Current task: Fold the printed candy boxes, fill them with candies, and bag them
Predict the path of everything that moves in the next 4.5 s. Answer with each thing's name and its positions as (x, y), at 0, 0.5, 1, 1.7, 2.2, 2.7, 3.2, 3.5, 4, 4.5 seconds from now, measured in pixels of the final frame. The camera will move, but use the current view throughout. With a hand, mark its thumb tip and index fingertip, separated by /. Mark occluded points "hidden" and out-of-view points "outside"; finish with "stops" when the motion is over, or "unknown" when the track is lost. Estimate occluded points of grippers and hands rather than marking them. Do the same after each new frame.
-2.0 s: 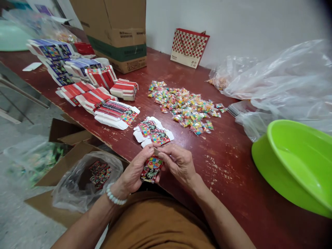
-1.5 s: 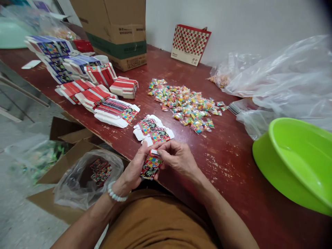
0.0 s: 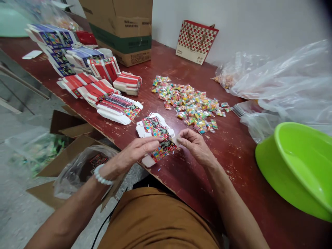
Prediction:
colorful printed candy box: (162, 149) (161, 162) (165, 153) (171, 163) (168, 168) (166, 161) (169, 164) (164, 165) (174, 177) (171, 171)
left hand: (161, 146)/(165, 145) (172, 165)/(171, 168) (181, 162)/(175, 162) (171, 156)/(169, 148) (169, 149)/(174, 147) (166, 142)/(173, 157) (168, 143)/(177, 152) (163, 142)/(173, 147) (172, 164)/(169, 159) unknown
right hand: (177, 139)/(178, 140) (172, 154)/(166, 142) (172, 147)/(170, 154) (174, 146)/(174, 150) (173, 153)/(171, 153) (170, 147)/(168, 147) (174, 152)/(170, 154) (170, 151)/(164, 150) (202, 128)/(201, 124) (210, 128)/(211, 128)

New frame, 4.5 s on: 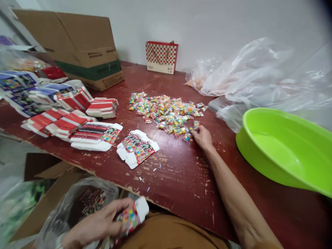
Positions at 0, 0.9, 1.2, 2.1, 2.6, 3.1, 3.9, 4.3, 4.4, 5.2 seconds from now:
colorful printed candy box: (154, 191) (148, 179) (149, 188) (145, 187) (140, 192) (71, 205) hidden hidden hidden hidden
colorful printed candy box: (144, 152) (144, 152) (144, 152) (144, 152) (144, 152) (144, 152) (145, 189) (142, 184) (142, 182) (146, 180)
small clear candy packet: (195, 129) (153, 167) hidden hidden hidden hidden hidden hidden hidden hidden
right hand: (193, 131)/(194, 131) (157, 159)/(157, 152) (150, 173)/(153, 163) (145, 173)/(147, 176) (144, 182)/(143, 181) (153, 150)/(158, 141) (149, 167)/(151, 167) (151, 170)/(148, 159) (150, 175)/(147, 163) (149, 174)/(146, 174)

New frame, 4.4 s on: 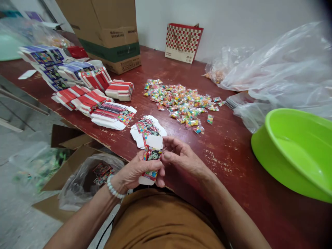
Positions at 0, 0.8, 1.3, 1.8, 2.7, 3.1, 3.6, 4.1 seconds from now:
colorful printed candy box: (151, 161) (155, 161) (162, 154) (161, 163) (160, 163) (157, 165) (161, 188) (138, 188)
small clear candy packet: hidden (198, 129) (198, 129) (198, 129) (198, 129) (198, 129) (195, 131) (193, 133)
left hand: (164, 164)/(164, 166) (171, 167)/(169, 161) (162, 153)/(153, 141) (162, 153)/(162, 151) (161, 147)/(169, 151) (161, 151)/(168, 149) (166, 167)/(168, 163) (141, 194)/(146, 186)
right hand: (162, 154)/(159, 144) (160, 153)/(157, 154) (166, 147)/(167, 141) (166, 149)/(167, 146) (164, 148)/(164, 149) (164, 151)/(164, 154) (190, 131)/(190, 130) (193, 128)/(196, 130)

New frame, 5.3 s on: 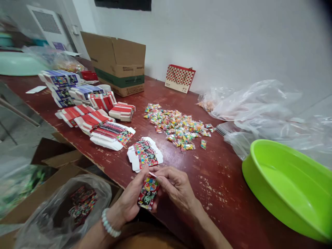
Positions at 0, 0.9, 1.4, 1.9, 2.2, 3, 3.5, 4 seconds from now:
colorful printed candy box: (148, 192) (141, 196) hidden hidden hidden hidden hidden hidden
colorful printed candy box: (148, 160) (148, 160) (148, 160) (146, 163) (149, 167) (150, 188) (156, 173) (154, 181)
left hand: (152, 167)/(162, 169) (145, 174)/(154, 169) (107, 170)/(107, 161) (148, 170)/(144, 158) (146, 167)/(144, 164) (160, 195)/(163, 193) (165, 181)/(161, 172) (158, 178)/(152, 165)
right hand: (157, 178)/(153, 180) (149, 188)/(147, 182) (154, 167)/(163, 158) (154, 163)/(160, 157) (159, 160)/(161, 161) (161, 165)/(160, 160) (160, 170)/(158, 171) (161, 168)/(160, 167)

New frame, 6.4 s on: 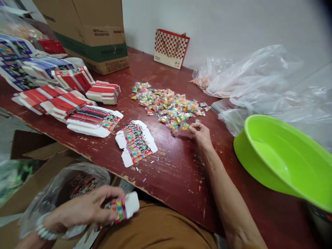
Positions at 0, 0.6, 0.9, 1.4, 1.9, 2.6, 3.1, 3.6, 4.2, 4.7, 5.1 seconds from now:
colorful printed candy box: hidden (146, 174) (142, 178) (140, 181) (140, 182) (109, 186) hidden hidden hidden hidden hidden
colorful printed candy box: (140, 150) (140, 150) (140, 150) (140, 150) (140, 150) (140, 150) (140, 150) (138, 179) (138, 176) (146, 162) (147, 176)
small clear candy packet: (193, 127) (151, 168) hidden hidden hidden hidden hidden hidden hidden hidden hidden
right hand: (186, 125)/(189, 127) (154, 166)/(150, 165) (155, 162)/(154, 161) (148, 167)/(147, 167) (146, 167)/(148, 172) (142, 166)/(141, 153) (148, 151)/(156, 147) (149, 156)/(152, 155) (145, 165)/(141, 160) (150, 157)/(154, 144) (152, 157)/(154, 156)

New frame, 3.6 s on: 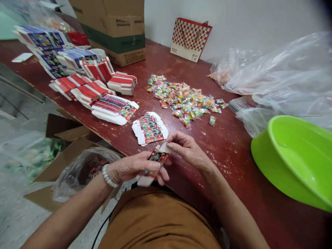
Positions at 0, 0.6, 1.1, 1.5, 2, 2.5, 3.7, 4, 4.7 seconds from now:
colorful printed candy box: (155, 163) (155, 160) (162, 150) (162, 162) (157, 163) (159, 160) (141, 166) (153, 163) (155, 166)
small clear candy packet: hidden hidden hidden hidden hidden hidden (168, 147) (158, 158) hidden
left hand: (161, 164)/(170, 166) (167, 161)/(167, 161) (164, 153)/(154, 134) (163, 149)/(162, 145) (159, 143)/(168, 148) (159, 142)/(171, 150) (149, 172)/(153, 165) (159, 171)/(161, 160) (158, 147)/(165, 148)
right hand: (167, 143)/(168, 143) (162, 152)/(158, 147) (166, 145)/(169, 134) (168, 146)/(169, 145) (166, 152)/(163, 152) (164, 146)/(165, 148) (173, 148)/(167, 142) (165, 159)/(159, 158) (163, 153)/(164, 145)

